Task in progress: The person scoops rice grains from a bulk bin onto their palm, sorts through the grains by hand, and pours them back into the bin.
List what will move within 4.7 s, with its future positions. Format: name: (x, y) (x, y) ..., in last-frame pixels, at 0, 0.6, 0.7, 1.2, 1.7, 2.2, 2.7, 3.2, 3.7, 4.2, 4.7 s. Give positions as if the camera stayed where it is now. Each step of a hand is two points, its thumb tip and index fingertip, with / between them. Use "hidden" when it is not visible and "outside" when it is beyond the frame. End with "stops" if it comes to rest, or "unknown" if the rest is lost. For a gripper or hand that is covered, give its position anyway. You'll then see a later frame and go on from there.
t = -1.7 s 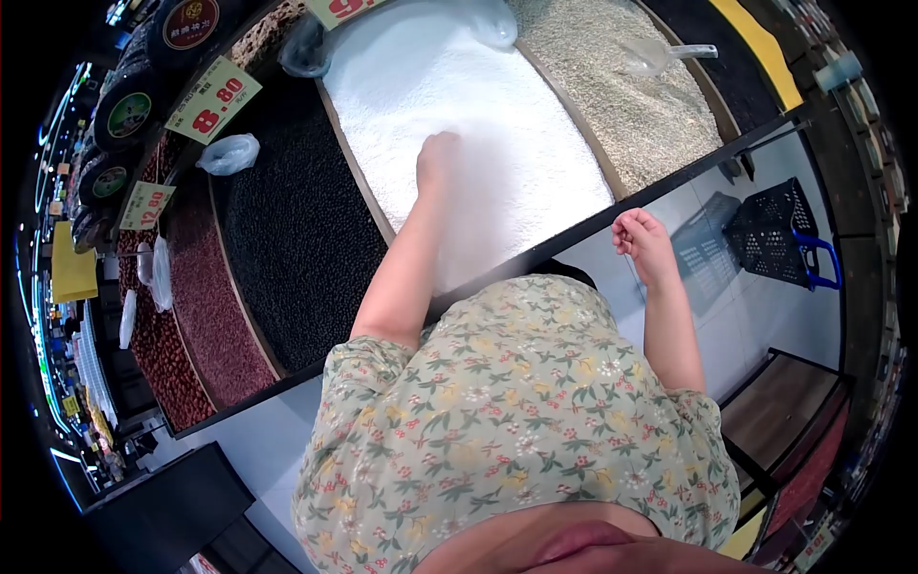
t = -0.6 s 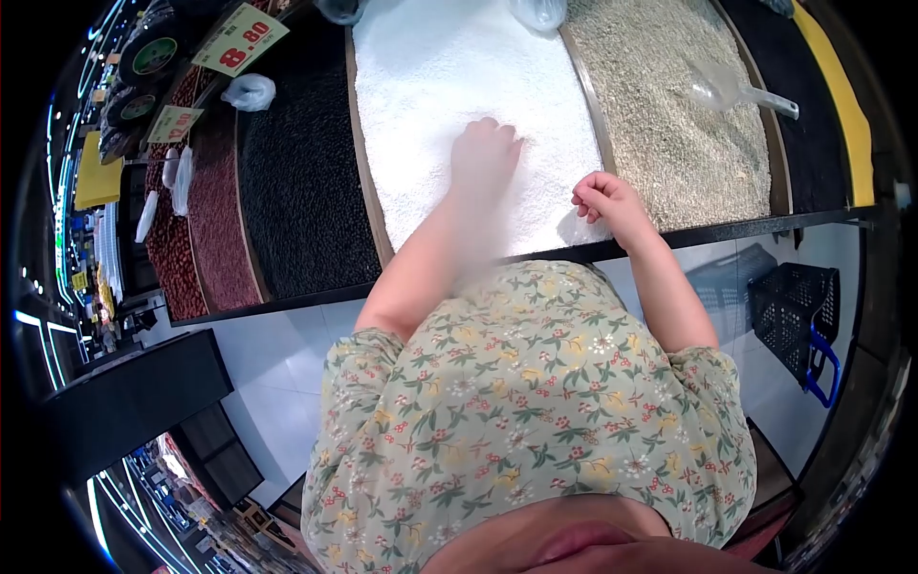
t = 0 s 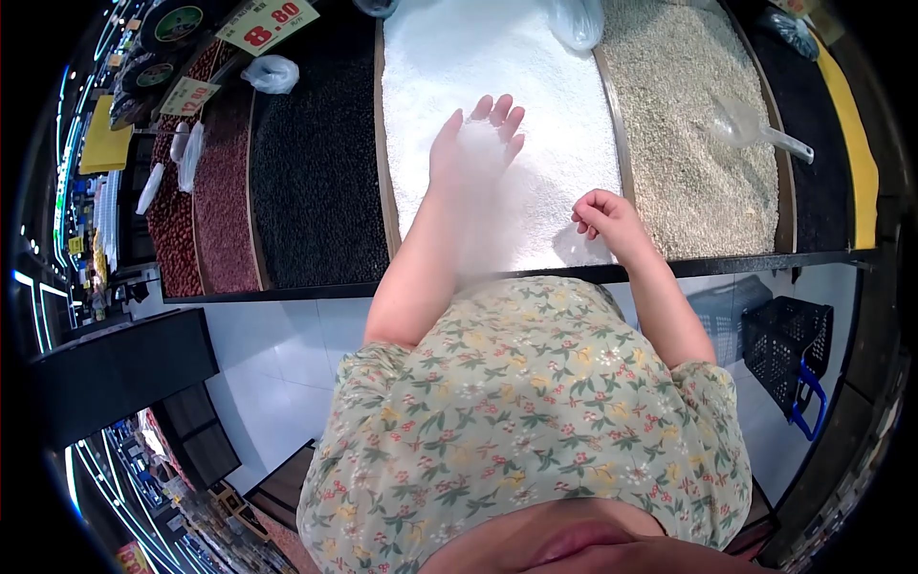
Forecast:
handful of white rice grains: (480, 141) (471, 120) (471, 120) (469, 130) (474, 136) (476, 140) (482, 145) (490, 153) stops
left hand: (458, 114)/(484, 100) (428, 79)/(472, 47) (428, 79)/(474, 48) (422, 88)/(473, 60) (427, 92)/(485, 63) (430, 90)/(497, 69) (430, 98)/(496, 73) (439, 101)/(512, 81) stops
right hand: (578, 209)/(576, 213) (573, 209)/(571, 213) (570, 202)/(568, 204) (527, 123)/(527, 117) (510, 119)/(507, 111) (503, 126)/(497, 117) (517, 119)/(514, 114) (511, 131)/(507, 126) (516, 142)/(503, 131) (511, 144)/(503, 133) (521, 114)/(519, 116)

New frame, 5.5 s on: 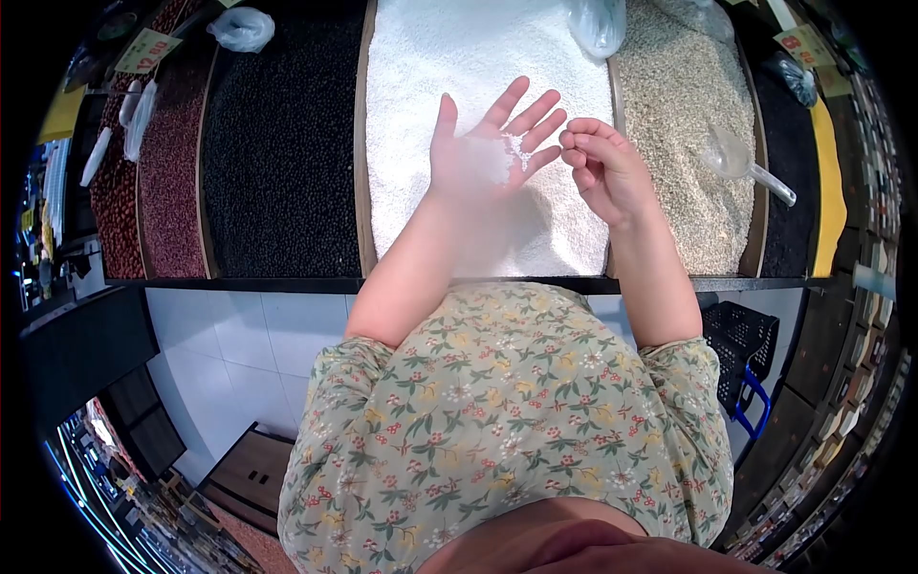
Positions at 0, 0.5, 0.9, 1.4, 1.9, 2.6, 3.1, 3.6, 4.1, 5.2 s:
handful of white rice grains: (492, 159) (492, 159) (490, 158) (488, 161) (487, 164) (472, 174) (447, 183) (432, 193) (442, 186) (467, 167)
left hand: (443, 93)/(524, 81) (438, 96)/(524, 80) (444, 95)/(525, 82) (439, 98)/(520, 83) (437, 105)/(516, 89) (428, 114)/(505, 103) (411, 125)/(479, 115) (409, 130)/(473, 126) (407, 126)/(472, 114) (415, 107)/(489, 78)
right hand: (577, 136)/(572, 129) (539, 153)/(533, 147) (528, 155)/(532, 153) (525, 158)/(531, 156) (560, 132)/(548, 137) (549, 140)/(543, 137) (502, 65)/(475, 67) outside outside (523, 169)/(521, 158)

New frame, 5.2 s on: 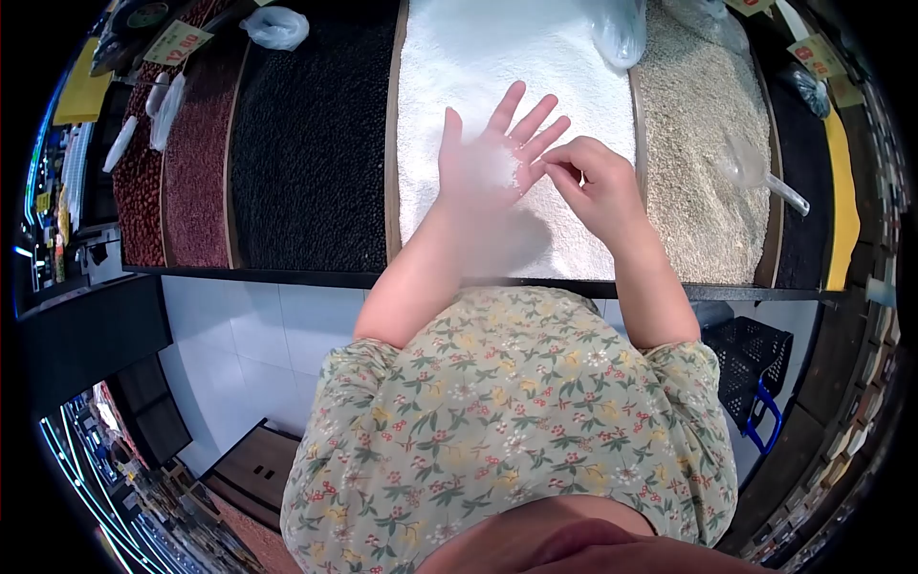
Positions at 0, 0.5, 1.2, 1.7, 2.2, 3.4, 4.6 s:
handful of white rice grains: (496, 166) (501, 169) (508, 172) hidden hidden (515, 186) (514, 192)
right hand: (549, 170)/(548, 159) (534, 171)/(535, 162) (542, 181)/(546, 172) (554, 182)/(546, 168) (555, 187)/(550, 174) (578, 177)/(566, 184) (592, 177)/(590, 167)

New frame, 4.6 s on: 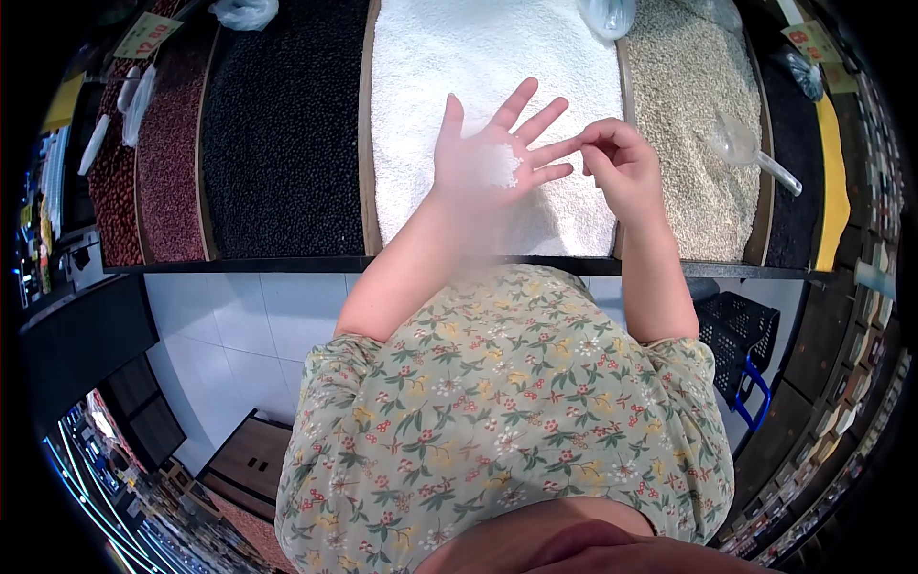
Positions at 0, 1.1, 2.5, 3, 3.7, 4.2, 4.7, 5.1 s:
handful of white rice grains: (496, 165) (500, 165) (486, 153) (490, 156) (501, 166) (506, 170) (518, 180) (518, 185)
left hand: (449, 92)/(533, 82) (448, 94)/(536, 82) (438, 90)/(517, 70) (439, 91)/(525, 74) (450, 92)/(543, 89) (459, 97)/(551, 97) (481, 107)/(564, 126) (496, 116)/(556, 140)
right hand: (580, 149)/(579, 138) (533, 165)/(533, 156) (548, 147)/(539, 135) (548, 140)/(544, 128) (527, 160)/(528, 150) (531, 159)/(530, 151) (530, 158)/(527, 149) (537, 169)/(533, 157)

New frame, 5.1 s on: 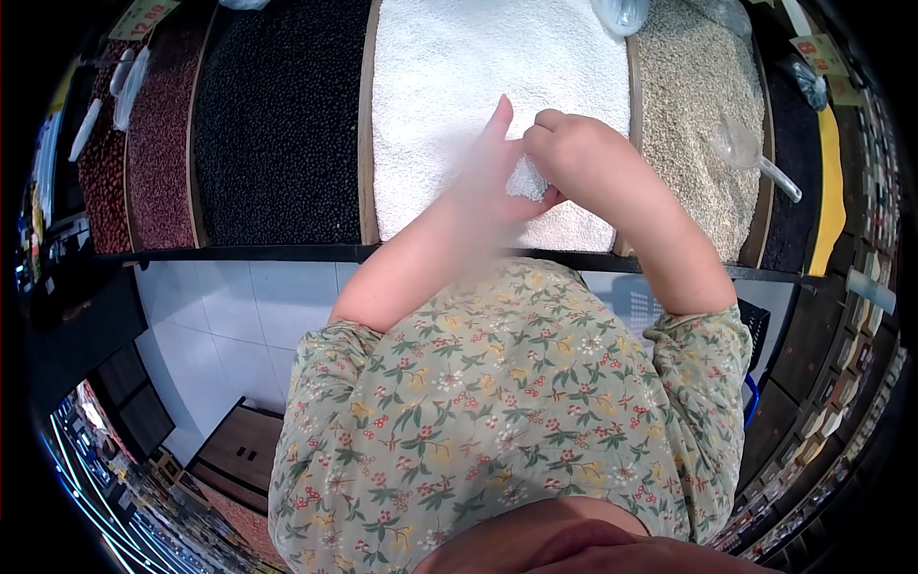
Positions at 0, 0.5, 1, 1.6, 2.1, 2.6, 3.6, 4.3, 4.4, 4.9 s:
handful of white rice grains: (526, 178) (529, 179) (529, 181) (530, 182) (515, 172) (461, 167) (432, 126) (473, 119) stops
left hand: (507, 106)/(567, 134) (559, 145)/(565, 145) (522, 121)/(565, 137) (518, 110)/(569, 131) (501, 104)/(572, 127) (460, 98)/(529, 112) (389, 68)/(467, 49) (419, 62)/(501, 40) unknown
right hand: (547, 162)/(544, 151) (545, 166)/(543, 153) (545, 165)/(542, 150) (546, 163)/(544, 150) (535, 109)/(537, 109) outside outside (602, 124)/(598, 114) (595, 125)/(590, 114) (560, 118)/(555, 105)

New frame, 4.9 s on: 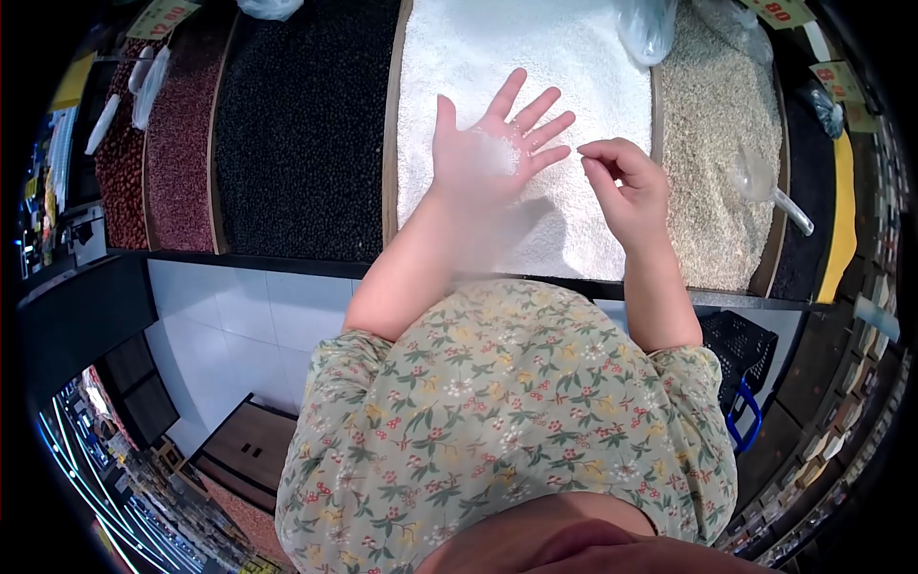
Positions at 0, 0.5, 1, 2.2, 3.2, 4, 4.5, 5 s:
handful of white rice grains: (496, 155) (492, 156) (508, 166) (509, 166) (529, 182) (543, 205) (512, 211) (462, 218)
left hand: (442, 93)/(523, 72) (431, 98)/(510, 70) (448, 99)/(539, 80) (454, 99)/(543, 82) (477, 114)/(572, 104) (489, 132)/(585, 127) (480, 140)/(552, 131) (447, 145)/(518, 155)
right hand: (585, 161)/(581, 148) (563, 172)/(560, 157) (561, 167)/(559, 155) (560, 159)/(560, 160) (553, 176)/(550, 169) (568, 201)/(570, 193) (530, 66)/(536, 70) outside

